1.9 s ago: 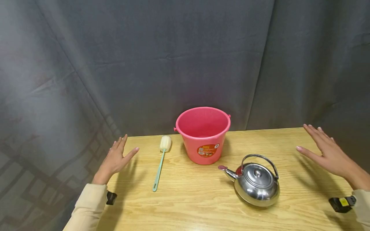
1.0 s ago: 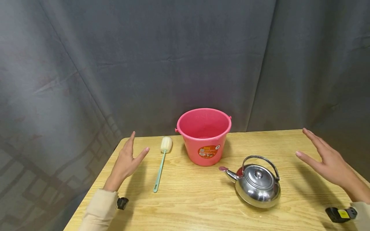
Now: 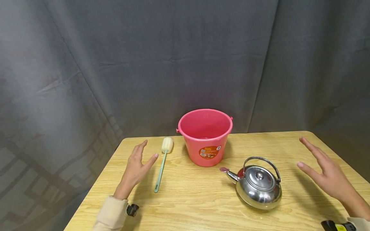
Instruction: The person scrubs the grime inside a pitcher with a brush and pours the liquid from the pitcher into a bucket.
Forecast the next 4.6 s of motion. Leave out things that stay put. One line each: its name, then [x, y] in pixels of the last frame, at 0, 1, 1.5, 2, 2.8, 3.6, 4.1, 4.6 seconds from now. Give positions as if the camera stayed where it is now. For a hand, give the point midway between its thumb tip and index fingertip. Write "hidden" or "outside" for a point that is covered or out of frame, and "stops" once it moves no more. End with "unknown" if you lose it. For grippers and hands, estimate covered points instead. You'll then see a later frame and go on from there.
left hand: [152, 148] [165, 155] [173, 158] [180, 160] [190, 162] [207, 167] [218, 169] [230, 173]
right hand: [306, 151] [297, 162] [292, 168] [288, 172] [282, 176] [277, 179] [276, 180] [274, 181]

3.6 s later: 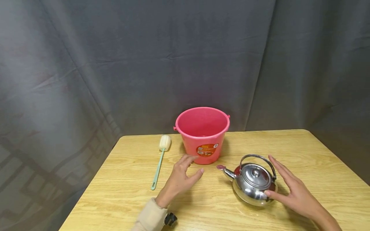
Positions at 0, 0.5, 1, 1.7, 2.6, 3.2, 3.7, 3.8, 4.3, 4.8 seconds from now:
left hand: [204, 165] [215, 167] [226, 171] [236, 172] [255, 174] [262, 173] stops

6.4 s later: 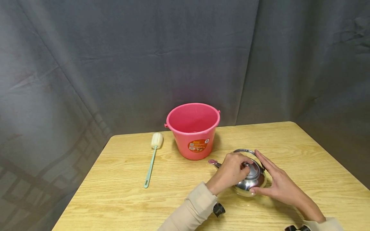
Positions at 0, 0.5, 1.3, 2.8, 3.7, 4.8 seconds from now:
round steel kettle lid with knob: [247, 169] [247, 169] [247, 168] [246, 165] [245, 162] [228, 159]
left hand: [255, 167] [254, 167] [254, 167] [254, 164] [252, 161] [234, 158]

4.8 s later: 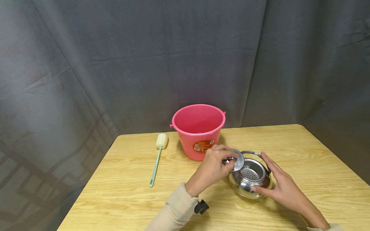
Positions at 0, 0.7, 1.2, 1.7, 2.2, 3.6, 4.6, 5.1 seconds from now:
round steel kettle lid with knob: [233, 160] [224, 159] [216, 159] [210, 160] [206, 164] [190, 168] [178, 171] [177, 174]
left hand: [239, 160] [228, 158] [221, 158] [215, 160] [209, 163] [194, 167] [181, 171] [180, 173]

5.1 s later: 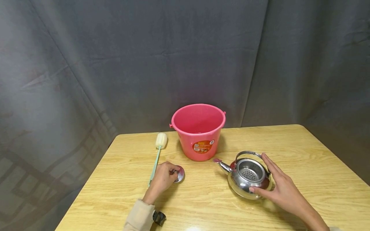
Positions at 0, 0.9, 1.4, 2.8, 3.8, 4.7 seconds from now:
left hand: [179, 173] [179, 176] [179, 176] [184, 172] [204, 174] [219, 176]

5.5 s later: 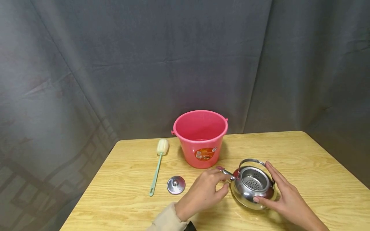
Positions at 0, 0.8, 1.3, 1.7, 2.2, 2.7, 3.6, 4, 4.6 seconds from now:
left hand: [232, 183] [247, 185] [257, 188] [261, 191] [267, 195] [268, 196] [263, 196] stops

